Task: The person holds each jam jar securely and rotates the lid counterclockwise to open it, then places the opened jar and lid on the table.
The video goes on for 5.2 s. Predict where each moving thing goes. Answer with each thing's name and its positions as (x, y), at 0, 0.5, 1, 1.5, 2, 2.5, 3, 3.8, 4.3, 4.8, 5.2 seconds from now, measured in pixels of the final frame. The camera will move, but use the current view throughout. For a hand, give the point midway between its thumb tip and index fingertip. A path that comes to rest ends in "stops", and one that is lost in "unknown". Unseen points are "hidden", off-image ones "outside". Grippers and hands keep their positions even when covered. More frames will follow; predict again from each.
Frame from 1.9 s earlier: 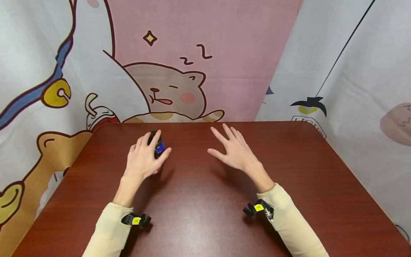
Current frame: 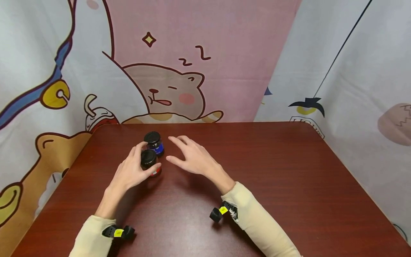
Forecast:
glass jam jar with red label: (152, 166) (152, 166) (150, 165) (149, 167) hidden hidden hidden (159, 159) (172, 156) (182, 155) (192, 154)
black lid of red-label jar: (148, 156) (148, 156) (148, 156) (147, 157) (147, 158) (146, 158) (149, 156) (161, 148) (174, 145) (185, 144) (194, 143)
left hand: (157, 153) (155, 158) (156, 162) (157, 164) (156, 166) (156, 165) (159, 165) (170, 160) (182, 160) (192, 161) (200, 160)
right hand: (172, 147) (161, 150) (154, 151) (147, 153) (147, 158) (147, 159) (149, 158) (161, 149) (173, 147) (185, 146) (193, 145)

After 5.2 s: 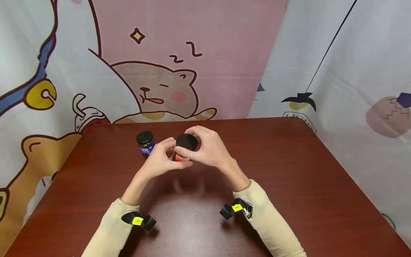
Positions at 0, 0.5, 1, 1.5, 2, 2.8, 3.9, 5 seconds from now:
glass jam jar with red label: (184, 153) (191, 149) (195, 147) (197, 153) (199, 153) (198, 146) (198, 145) (194, 137)
black lid of red-label jar: (187, 142) (195, 138) (200, 137) (201, 141) (202, 140) (204, 136) (204, 135) (212, 125)
left hand: (193, 158) (201, 155) (204, 153) (206, 157) (208, 156) (207, 152) (208, 152) (204, 143)
right hand: (185, 144) (194, 140) (198, 138) (198, 141) (198, 139) (204, 137) (203, 136) (215, 125)

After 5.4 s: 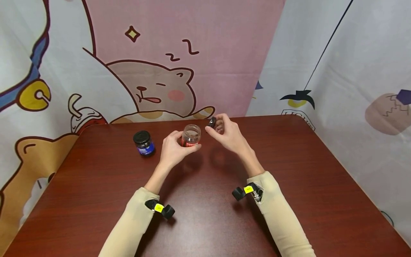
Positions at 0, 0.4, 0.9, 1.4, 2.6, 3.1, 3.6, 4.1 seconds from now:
black lid of red-label jar: (212, 124) (211, 125) (209, 128) (209, 134) (209, 140) stops
right hand: (215, 124) (212, 125) (212, 129) (213, 135) (213, 141) stops

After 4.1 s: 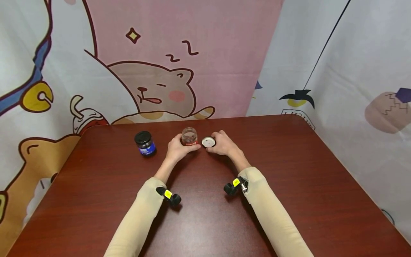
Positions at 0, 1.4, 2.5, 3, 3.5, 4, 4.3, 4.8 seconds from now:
left hand: (197, 141) (186, 132) (170, 126) (163, 125) (154, 125) (148, 128) (144, 130) (143, 134)
right hand: (214, 144) (208, 126) (193, 122) (183, 123) (172, 125) (166, 130) (161, 131) (152, 126)

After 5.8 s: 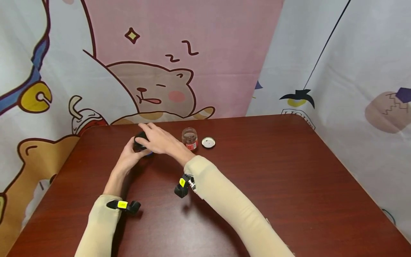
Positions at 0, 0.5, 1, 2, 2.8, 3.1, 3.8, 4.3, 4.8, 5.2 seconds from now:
glass jam jar with blue label: (145, 150) hidden hidden hidden (141, 145) (144, 143) (154, 143) (167, 147) (181, 148) (190, 150)
black lid of blue-label jar: (141, 138) (140, 139) (141, 139) (141, 138) (147, 133) (150, 131) (160, 130) (173, 134) (185, 135) (194, 138)
left hand: (151, 142) (152, 143) (152, 144) (149, 144) (154, 140) (157, 139) (167, 140) (180, 143) (193, 146) (202, 147)
right hand: (141, 131) (144, 136) (147, 138) (146, 138) (148, 133) (150, 132) (159, 129) (173, 134) (186, 136) (195, 138)

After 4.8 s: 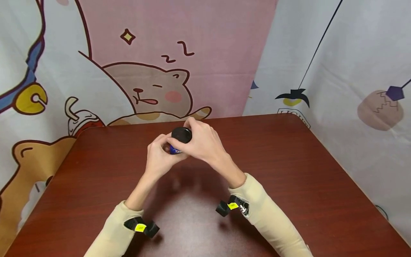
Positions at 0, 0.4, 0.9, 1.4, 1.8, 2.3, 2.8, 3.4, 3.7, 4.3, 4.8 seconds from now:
glass jam jar with blue label: (176, 148) (184, 149) (189, 153) (193, 159) (191, 156) (191, 157) (192, 159) (190, 154) (188, 153) (184, 152) (183, 152)
black lid of blue-label jar: (181, 135) (190, 137) (195, 142) (197, 148) (197, 146) (198, 149) (198, 151) (200, 147) (203, 145) (210, 144) (212, 146)
left hand: (189, 146) (198, 147) (202, 153) (205, 161) (204, 156) (203, 157) (204, 160) (200, 157) (197, 155) (192, 153) (192, 155)
right hand: (182, 136) (191, 138) (194, 144) (194, 151) (198, 149) (198, 152) (197, 155) (200, 149) (205, 147) (213, 146) (215, 149)

